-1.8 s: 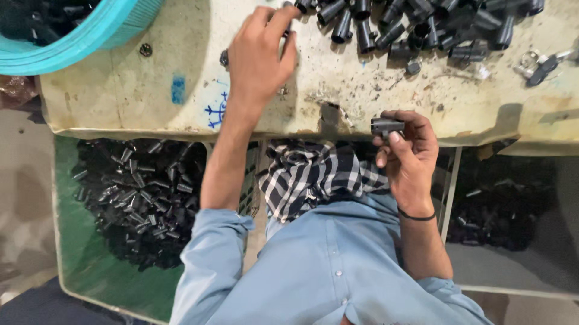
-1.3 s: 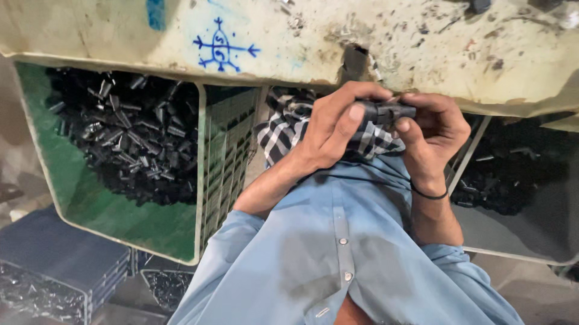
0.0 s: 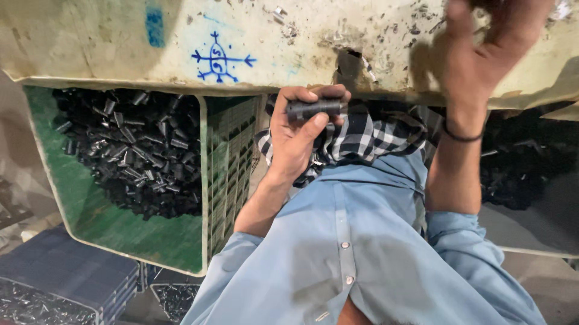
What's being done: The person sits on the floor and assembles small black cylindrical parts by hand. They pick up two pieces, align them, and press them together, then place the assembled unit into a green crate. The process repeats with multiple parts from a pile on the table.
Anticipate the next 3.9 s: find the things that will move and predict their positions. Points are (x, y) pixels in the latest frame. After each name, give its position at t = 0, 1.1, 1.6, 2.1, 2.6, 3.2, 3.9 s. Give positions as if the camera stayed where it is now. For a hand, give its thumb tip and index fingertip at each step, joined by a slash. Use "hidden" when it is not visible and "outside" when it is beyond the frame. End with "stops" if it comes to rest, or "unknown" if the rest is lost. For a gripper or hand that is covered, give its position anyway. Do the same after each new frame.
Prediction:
black cylindrical plastic part: (327, 107) (362, 121) (338, 113) (347, 119) hidden hidden hidden
black cylindrical plastic part: (300, 110) (336, 117) (302, 107) (319, 115) hidden hidden hidden
black cylindrical plastic part: hidden (404, 114) (379, 120) (378, 125) hidden hidden hidden
left hand: (323, 116)/(313, 98) (368, 136)/(350, 111) (335, 120)/(314, 99) (353, 132)/(331, 108) (380, 153)/(353, 91) (332, 119)/(275, 71) (225, 134)/(221, 116)

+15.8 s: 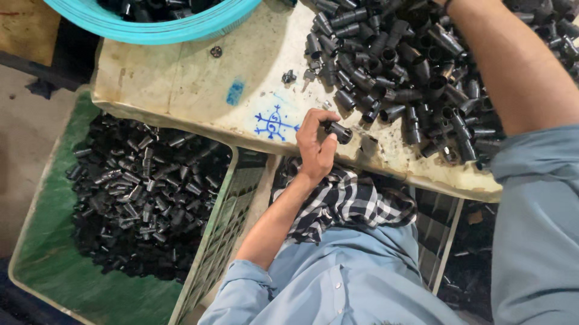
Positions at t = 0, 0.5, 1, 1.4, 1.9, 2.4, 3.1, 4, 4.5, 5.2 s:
black cylindrical plastic part: (337, 131) (342, 124) (364, 144) (371, 174) (378, 182) (370, 189) (354, 188) (359, 221) stops
handful of black plastic parts: hidden (501, 62) (395, 198) (403, 202) (412, 210) (405, 215) (397, 210) (398, 204) (395, 204) (391, 203)
left hand: (331, 136)/(334, 120) (344, 125)/(337, 114) (359, 152)/(374, 128) (363, 170)/(369, 158) (378, 186)/(377, 174) (367, 196)/(383, 184) (349, 184)/(355, 183) (380, 217)/(383, 199) (379, 214)/(380, 191) (386, 229)/(379, 202)
right hand: outside/(428, 3) (536, 41)/(500, 54) (426, 186)/(399, 172) (440, 191)/(406, 169) (429, 212)/(414, 190) (416, 214)/(407, 196) (426, 205)/(400, 195) (456, 211)/(405, 178) (451, 213)/(404, 181) (449, 213)/(399, 184)

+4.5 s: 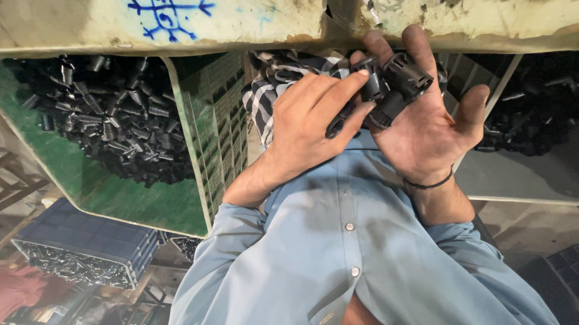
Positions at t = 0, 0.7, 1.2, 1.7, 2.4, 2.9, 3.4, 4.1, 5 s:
black cylindrical plastic part: (340, 122) (337, 131) (352, 139) (336, 136) (333, 102) hidden hidden hidden hidden
handful of black plastic parts: (392, 87) (386, 85) (384, 89) (381, 95) (383, 92) (361, 122) (341, 126) hidden hidden
left hand: (368, 104)/(364, 72) (377, 128)/(361, 94) (381, 132)/(363, 104) (370, 139)/(371, 118) (303, 103)/(330, 80) (342, 152)/(349, 69) (329, 144)/(350, 74) outside (452, 50)/outside
right hand: (490, 91)/(412, 34) (486, 89)/(405, 41) (481, 97)/(401, 41) (476, 95)/(392, 46) (451, 105)/(402, 60) (373, 133)/(361, 78) (351, 147)/(338, 101) unknown

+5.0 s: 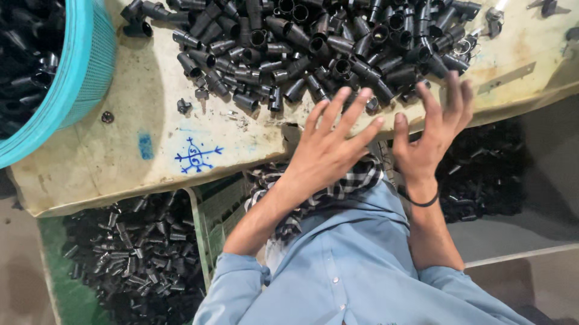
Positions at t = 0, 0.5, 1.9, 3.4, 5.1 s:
pile of black plastic parts: (321, 45) (328, 51) (324, 82) stops
black cylindrical plastic part: hidden hidden (278, 120) (310, 151) (271, 169)
black cylindrical plastic part: hidden hidden (407, 78) (348, 148) hidden
left hand: (362, 149)/(379, 120) (359, 109)/(375, 92) (277, 126)/(268, 112) (302, 163)/(300, 142) (264, 173)/(269, 154)
right hand: (398, 113)/(417, 88) (420, 119)/(430, 99) (387, 112)/(393, 95) (359, 152)/(358, 127) unknown

